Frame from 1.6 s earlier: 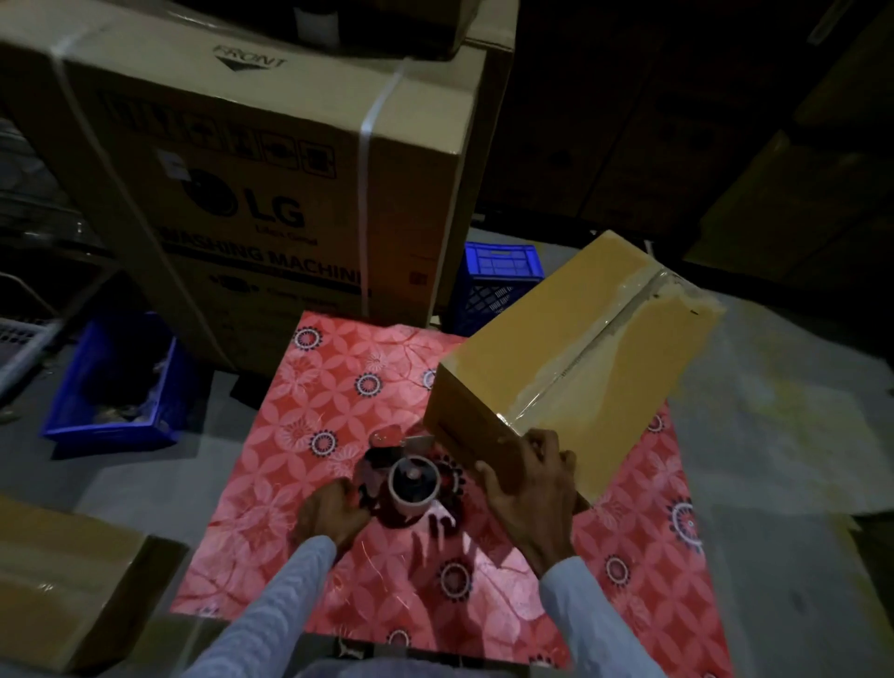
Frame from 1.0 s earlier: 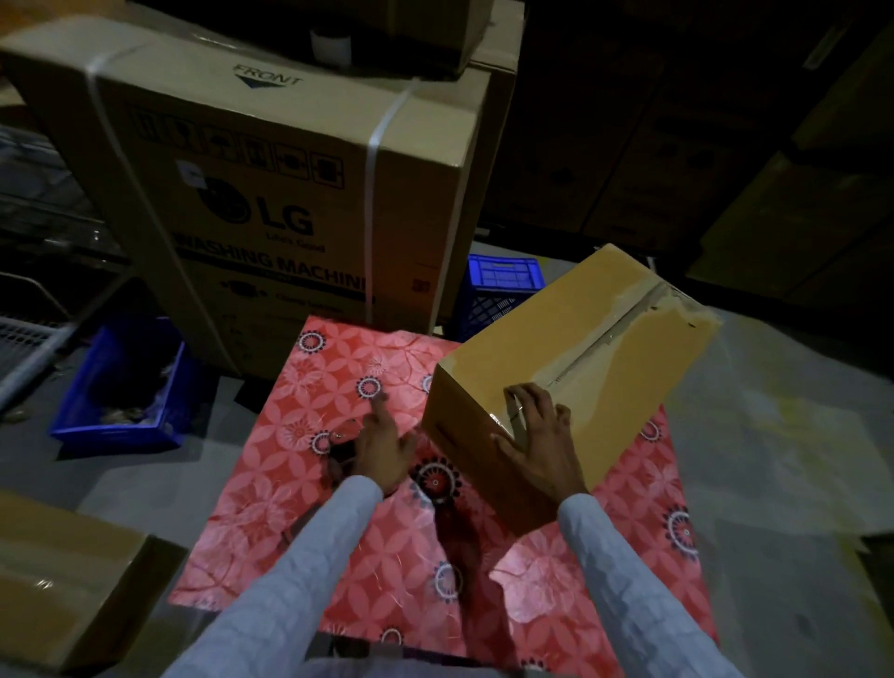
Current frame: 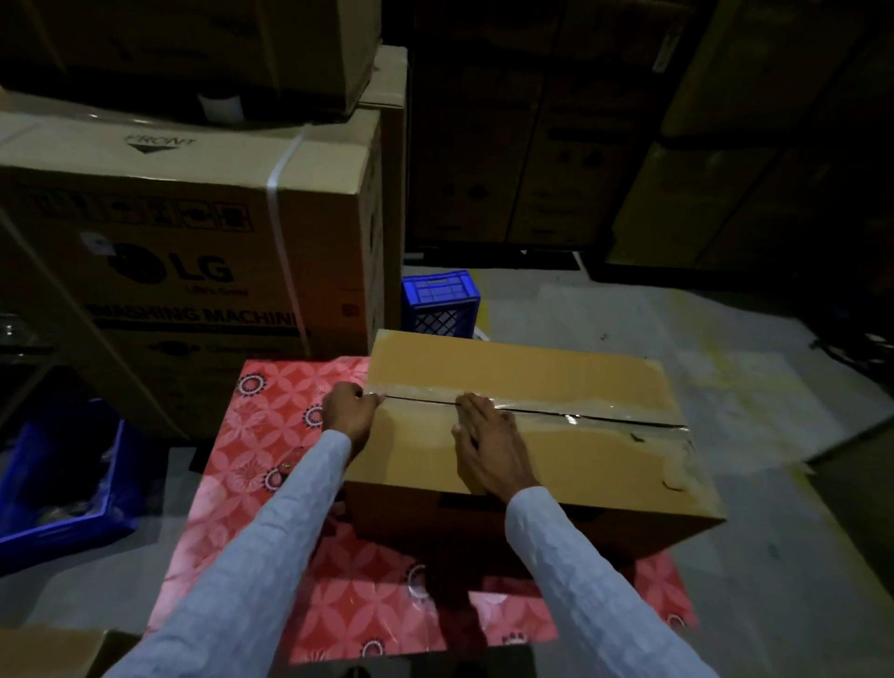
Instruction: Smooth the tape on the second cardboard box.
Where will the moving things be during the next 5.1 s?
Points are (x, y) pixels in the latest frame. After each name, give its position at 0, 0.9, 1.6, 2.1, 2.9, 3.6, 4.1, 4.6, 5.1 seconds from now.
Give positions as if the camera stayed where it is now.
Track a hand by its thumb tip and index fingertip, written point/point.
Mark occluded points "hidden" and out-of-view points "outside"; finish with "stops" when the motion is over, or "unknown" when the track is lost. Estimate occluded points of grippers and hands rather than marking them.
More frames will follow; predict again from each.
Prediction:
long brown cardboard box: (531, 440) (524, 442) (521, 442) (518, 440) (517, 438) (510, 442) (514, 416) (515, 409) (487, 419)
left hand: (382, 392)/(369, 400) (472, 403)/(477, 403) (502, 411)/(509, 413) (533, 417)/(533, 421) (581, 441)/(587, 411) (602, 447)/(599, 415) (597, 472)/(584, 435) (512, 428)/(525, 415) (455, 423)/(479, 419)
right hand: (459, 425)/(461, 394) (494, 409)/(493, 405) (522, 420)/(518, 416) (551, 424)/(551, 419) (594, 446)/(597, 422) (618, 443)/(615, 421) (653, 451)/(653, 424) (571, 483)/(579, 469) (508, 553)/(520, 500)

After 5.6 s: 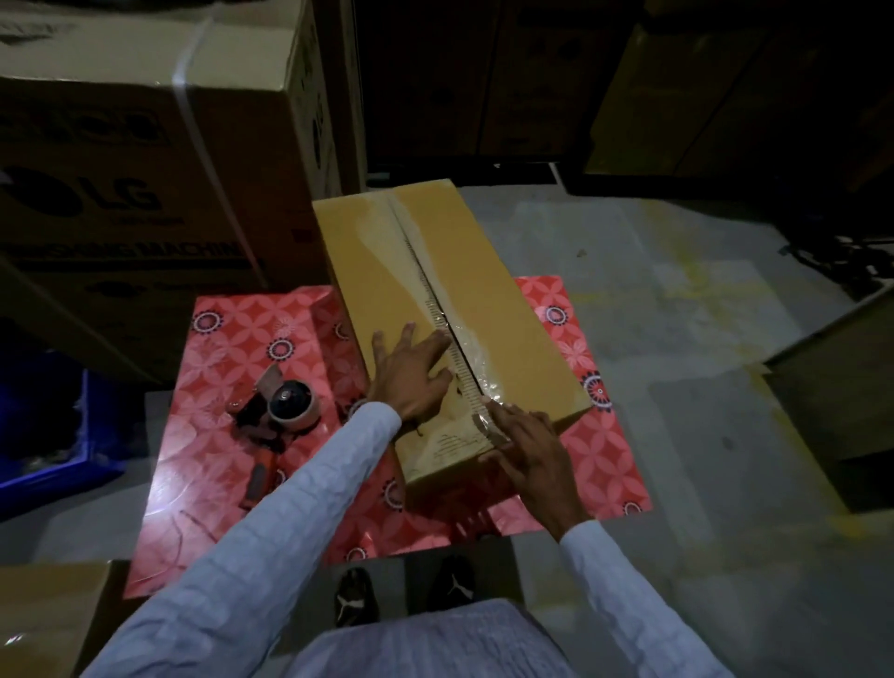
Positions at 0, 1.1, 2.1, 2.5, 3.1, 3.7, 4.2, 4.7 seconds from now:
long brown cardboard box: (444, 335) (459, 325) (448, 314) (452, 317) (467, 319) (512, 416) (527, 416) (505, 397)
left hand: (449, 369)/(450, 336) (433, 445)/(441, 406) (367, 390)/(376, 375) (375, 347)/(333, 332) (366, 344)/(323, 310) (359, 328)/(382, 277) (370, 307)/(358, 280) (354, 307)/(348, 318)
right hand: (489, 442)/(491, 398) (468, 436)/(467, 421) (388, 407)/(390, 399) (388, 294)/(382, 264) (382, 277)/(391, 252) (443, 314)/(475, 299) (382, 334)/(402, 305) (386, 323)/(388, 320)

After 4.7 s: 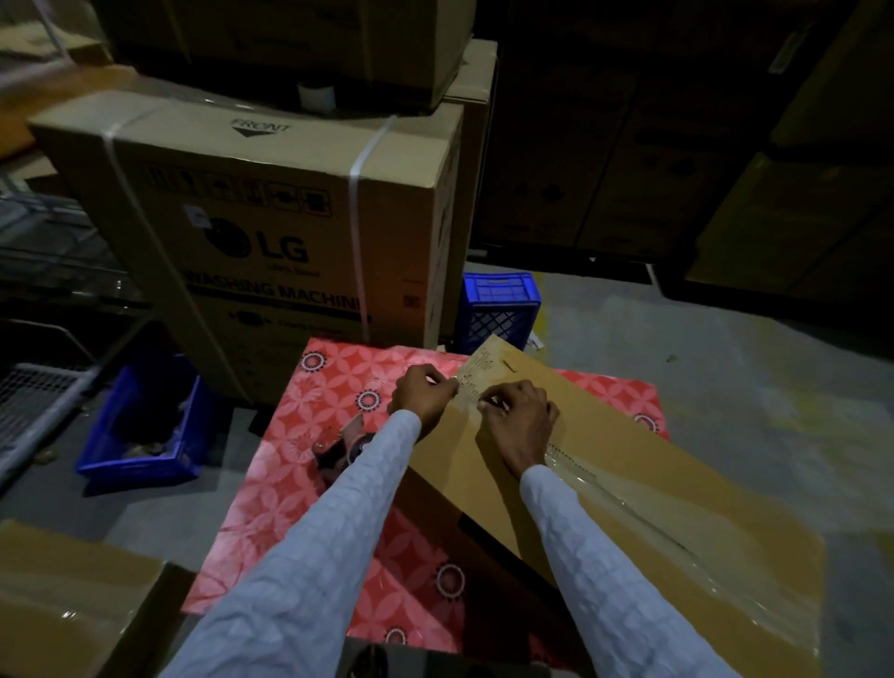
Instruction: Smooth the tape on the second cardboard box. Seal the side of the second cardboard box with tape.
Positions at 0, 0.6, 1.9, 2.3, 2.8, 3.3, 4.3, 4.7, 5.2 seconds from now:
red handheld tape dispenser: (344, 452) (344, 452) (327, 460) (314, 408) (342, 360) (379, 350) (379, 354) (406, 385) (428, 395)
left hand: (457, 381)/(449, 390) (462, 385)/(450, 392) (348, 490)/(337, 492) (344, 440)/(345, 453) (371, 422)/(362, 416) (404, 419)/(389, 395) (403, 415)/(394, 417) (385, 460)/(378, 453) (396, 472)/(386, 470)
right hand: (483, 402)/(485, 400) (487, 402)/(494, 385) (389, 407)/(410, 427) (369, 435)/(386, 449) (427, 332)/(406, 350) (444, 341)/(437, 342) (444, 344)/(445, 345) (449, 328)/(458, 331) (466, 329)/(466, 330)

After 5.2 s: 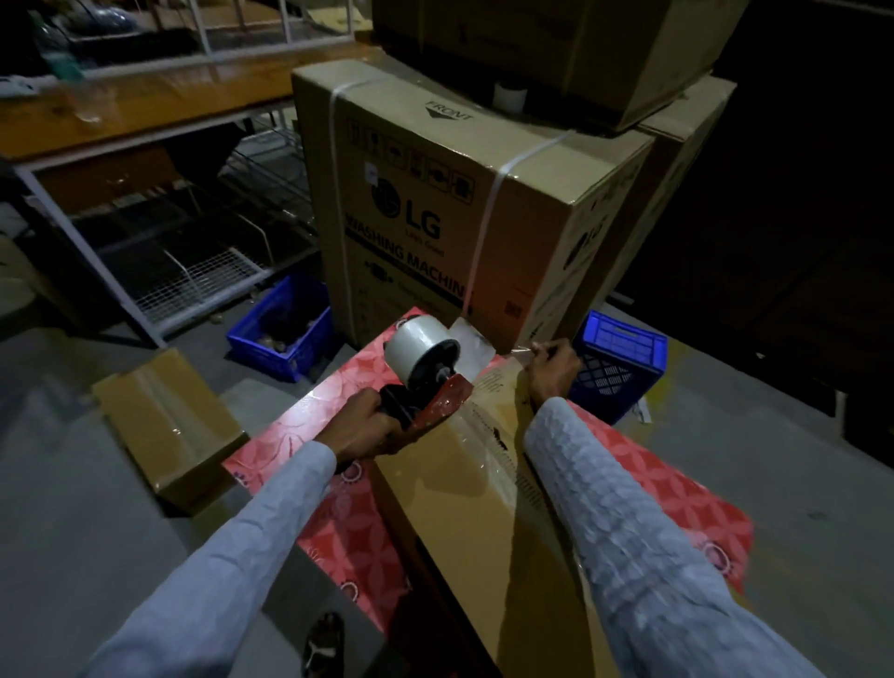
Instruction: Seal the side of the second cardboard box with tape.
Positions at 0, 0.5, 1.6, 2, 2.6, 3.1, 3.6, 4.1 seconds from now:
long brown cardboard box: (538, 538) (538, 538) (538, 538) (538, 538) (538, 538) (530, 602) (501, 612) (517, 566)
red handheld tape dispenser: (430, 372) (416, 377) (400, 381) (399, 383) (357, 414) (329, 411) (296, 419) (253, 448)
left hand: (396, 437)/(388, 431) (387, 446)/(383, 439) (379, 445)/(377, 441) (374, 448)/(376, 442) (325, 471)/(337, 459) (337, 459)/(350, 458) (326, 476)/(335, 474) (271, 516)/(271, 511)
right hand: (538, 350)/(538, 352) (529, 348)/(531, 349) (500, 354)/(513, 358) (500, 357)/(508, 358) (490, 359)/(509, 357) (434, 415)/(435, 412) (409, 441)/(428, 419) (405, 439)/(422, 410)

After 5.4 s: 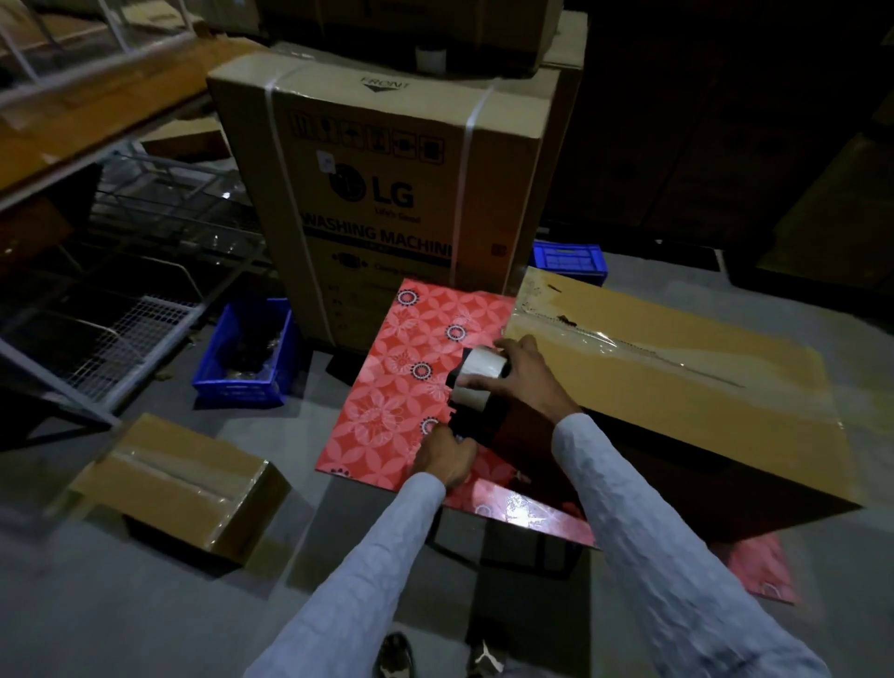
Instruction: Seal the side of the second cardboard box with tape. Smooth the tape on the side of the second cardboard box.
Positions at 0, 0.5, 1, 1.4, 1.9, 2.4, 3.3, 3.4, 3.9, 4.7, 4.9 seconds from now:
red handheld tape dispenser: (475, 391) (480, 403) (420, 408) (422, 411) (413, 407) stops
left hand: (470, 443)/(467, 444) (470, 458)/(469, 463) (426, 445)/(422, 452) (424, 443)/(412, 445) (470, 387)/(469, 377) (484, 384)/(481, 371) (478, 363)/(481, 373) (482, 369)/(486, 378) (487, 363)/(498, 363) (498, 346)/(501, 351) (497, 347)/(497, 345)
right hand: (457, 378)/(488, 349) (462, 398)/(491, 375) (494, 386)/(505, 369) (497, 380)/(507, 367) (495, 385)/(506, 369) (494, 382)/(505, 368) (496, 383)/(504, 369) (496, 382)/(503, 369) (497, 390)/(503, 375) (505, 388)/(507, 369) (511, 364)/(507, 360)

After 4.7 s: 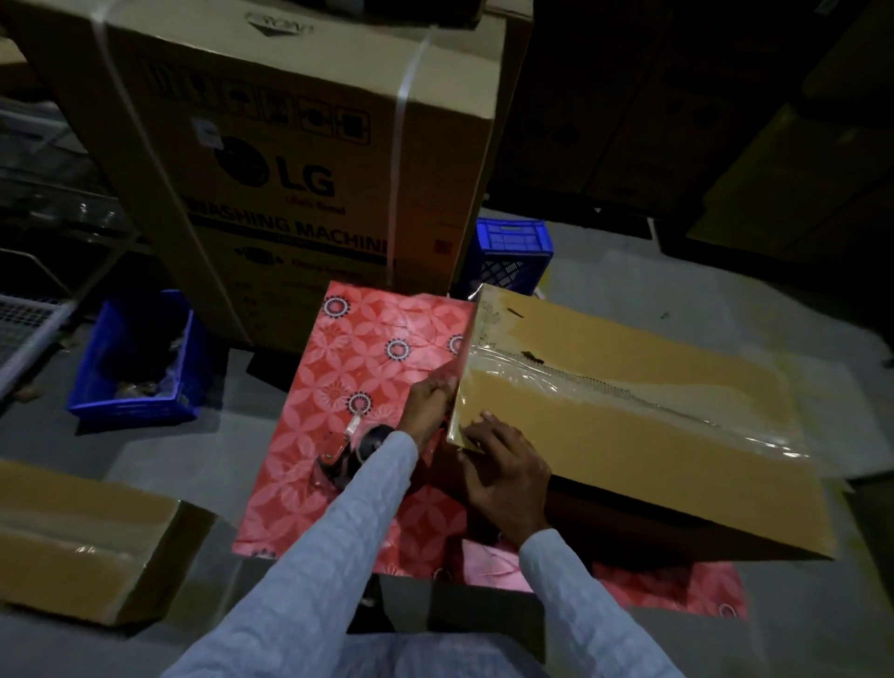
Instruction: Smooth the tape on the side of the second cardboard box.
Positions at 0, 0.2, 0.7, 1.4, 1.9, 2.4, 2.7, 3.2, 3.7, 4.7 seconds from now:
left hand: (451, 388)/(456, 399) (450, 388)/(450, 387) (462, 357)/(469, 368) (466, 329)/(473, 339) (472, 330)/(470, 333) (470, 314)/(480, 314) (471, 311)/(477, 306) (474, 295)/(480, 291) (472, 295)/(479, 287) (501, 332)/(491, 305)
right hand: (465, 459)/(466, 434) (472, 433)/(466, 425) (479, 358)/(482, 345) (478, 358)/(475, 344) (481, 320)/(492, 305) (466, 304)/(499, 289) (470, 302)/(504, 287) (477, 291)/(504, 285) (479, 293)/(504, 288) (487, 285)/(491, 279)

